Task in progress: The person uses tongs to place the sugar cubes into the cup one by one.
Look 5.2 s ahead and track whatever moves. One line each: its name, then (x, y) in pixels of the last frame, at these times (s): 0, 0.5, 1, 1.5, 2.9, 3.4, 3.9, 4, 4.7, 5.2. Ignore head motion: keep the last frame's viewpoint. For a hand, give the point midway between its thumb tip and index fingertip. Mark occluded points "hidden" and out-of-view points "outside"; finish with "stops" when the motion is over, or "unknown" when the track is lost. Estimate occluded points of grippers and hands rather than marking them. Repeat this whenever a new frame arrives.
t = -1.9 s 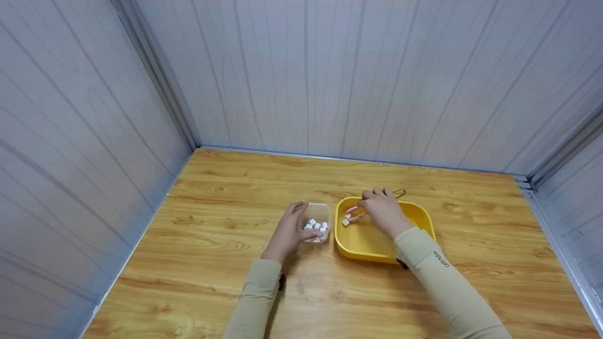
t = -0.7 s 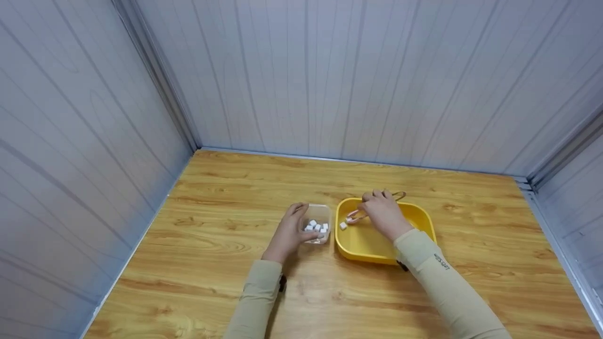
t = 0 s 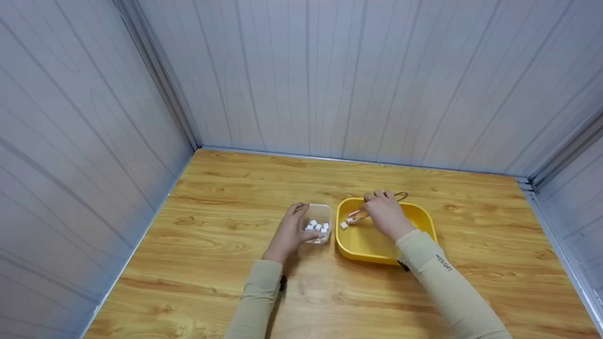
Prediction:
pink-tipped metal tongs: (375, 206) (379, 207) (385, 208) (384, 208) (356, 211) (356, 212) (357, 211) (357, 211) (367, 207) (373, 206)
white sugar cube: (351, 219) (354, 219) (357, 219) (355, 218) (325, 223) (324, 223) hidden hidden hidden hidden
right hand: (362, 210) (367, 210) (373, 211) (372, 211) (343, 214) (342, 214) (342, 214) (343, 214) (352, 208) (358, 207)

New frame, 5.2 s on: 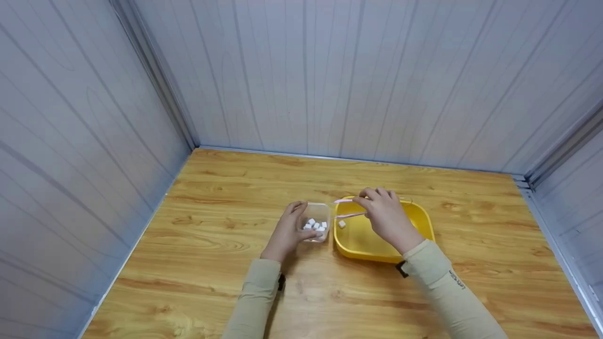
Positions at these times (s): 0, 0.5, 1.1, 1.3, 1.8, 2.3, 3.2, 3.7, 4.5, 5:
pink-tipped metal tongs: (370, 204) (376, 203) (381, 203) (380, 205) (375, 209) (371, 212) (366, 214) (367, 216) (370, 217) (377, 219)
right hand: (356, 206) (361, 204) (365, 207) (365, 208) (359, 212) (356, 215) (355, 217) (355, 219) (357, 220) (364, 221)

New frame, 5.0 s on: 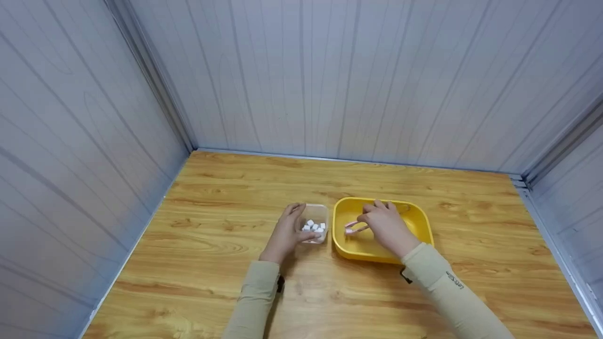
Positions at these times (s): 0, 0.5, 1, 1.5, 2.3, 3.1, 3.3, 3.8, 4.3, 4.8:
pink-tipped metal tongs: (375, 219) (377, 216) (372, 209) (358, 209) (351, 214) (354, 213) (356, 213) (366, 217) (370, 230) (371, 255)
white sugar cube: (349, 231) (346, 226) (342, 220) (327, 219) (322, 226) (322, 225) hidden hidden hidden hidden
right hand: (362, 222) (361, 218) (357, 212) (343, 212) (336, 218) (338, 216) (340, 215) (349, 218) (355, 233) (354, 257)

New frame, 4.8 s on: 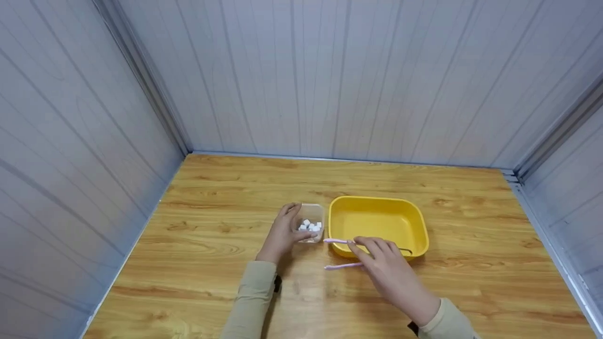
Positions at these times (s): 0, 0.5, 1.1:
pink-tipped metal tongs: (367, 252) (360, 284) (368, 283)
right hand: (350, 255) (346, 283) (351, 281)

